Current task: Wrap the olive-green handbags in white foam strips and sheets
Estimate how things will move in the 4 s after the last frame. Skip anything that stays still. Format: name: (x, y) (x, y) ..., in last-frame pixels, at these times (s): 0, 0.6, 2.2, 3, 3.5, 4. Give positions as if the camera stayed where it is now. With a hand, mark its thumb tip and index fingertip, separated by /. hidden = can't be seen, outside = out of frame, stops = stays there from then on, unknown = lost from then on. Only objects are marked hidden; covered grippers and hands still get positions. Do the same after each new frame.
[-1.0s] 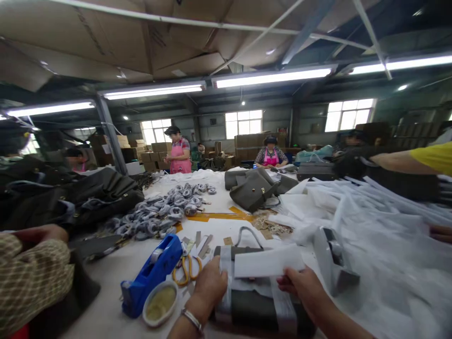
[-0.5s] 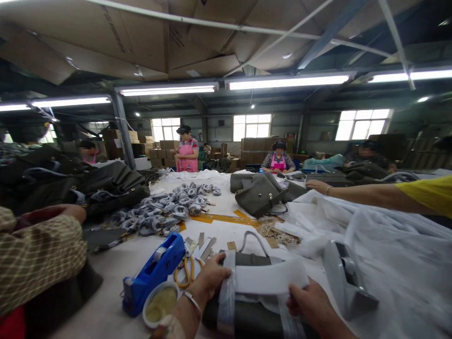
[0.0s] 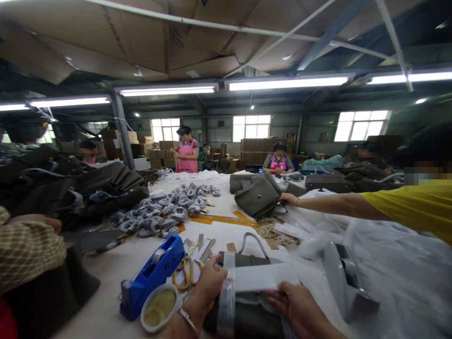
white foam strip: (265, 277) (259, 279) (249, 285) (259, 284) stops
right hand: (276, 287)/(277, 280) (270, 291)/(268, 284) (291, 294)/(288, 289) (301, 298)/(289, 290) (297, 293)/(293, 291) (299, 296)/(296, 295)

